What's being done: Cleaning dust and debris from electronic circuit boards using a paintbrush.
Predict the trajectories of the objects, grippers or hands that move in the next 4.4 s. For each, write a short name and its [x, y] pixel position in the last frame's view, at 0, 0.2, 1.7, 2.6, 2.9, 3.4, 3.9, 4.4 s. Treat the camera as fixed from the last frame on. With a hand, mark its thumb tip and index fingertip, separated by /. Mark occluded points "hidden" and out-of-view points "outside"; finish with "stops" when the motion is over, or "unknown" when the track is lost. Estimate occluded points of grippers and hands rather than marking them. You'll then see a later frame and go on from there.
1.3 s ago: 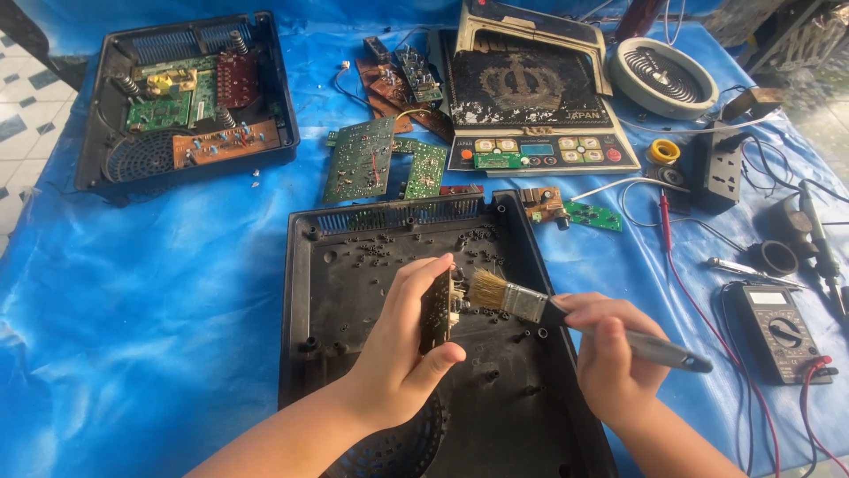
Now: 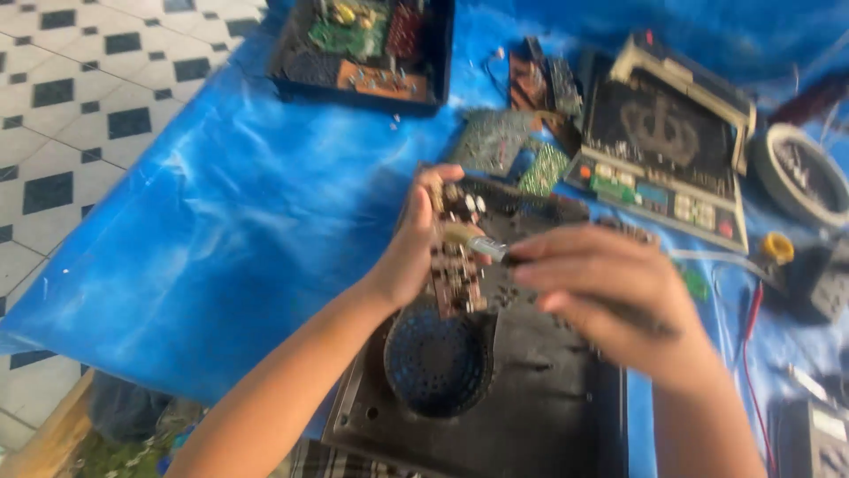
brown circuit board with two large capacitors: [458, 252] [462, 263] [450, 256] [445, 253] [426, 240] [437, 248] [438, 249] [448, 253]
paintbrush with black handle: [550, 275] [526, 304] [503, 359] [515, 347] [492, 362] [537, 339] [529, 335] [530, 307]
left hand: [419, 190]/[463, 184] [432, 207]/[481, 194] [407, 217]/[447, 211] [395, 212]/[445, 194] [372, 197]/[420, 178] [380, 199]/[429, 179] [385, 212]/[432, 184] [381, 220]/[426, 178]
right hand: [540, 305]/[518, 284] [530, 330]/[500, 312] [498, 383]/[489, 367] [493, 341]/[492, 350] [470, 367]/[475, 361] [518, 328]/[521, 347] [509, 326]/[503, 333] [529, 314]/[514, 296]

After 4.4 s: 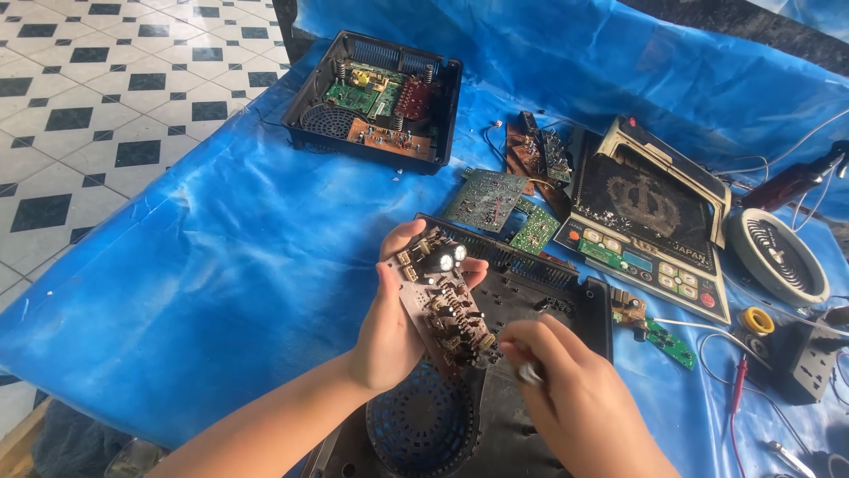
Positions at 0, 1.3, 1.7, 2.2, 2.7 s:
brown circuit board with two large capacitors: [443, 301] [524, 321] [534, 330] [538, 344] [553, 355]
paintbrush with black handle: [520, 361] [604, 370] [617, 373] [613, 399] [637, 429]
left hand: [381, 265]/[426, 228] [470, 327]/[493, 277] [475, 353]/[477, 291] [485, 366]/[500, 316] [483, 370]/[514, 300]
right hand: [518, 368]/[505, 349] [582, 363]/[585, 346] [598, 355]/[597, 348] [619, 398]/[604, 360] [616, 395]/[621, 395]

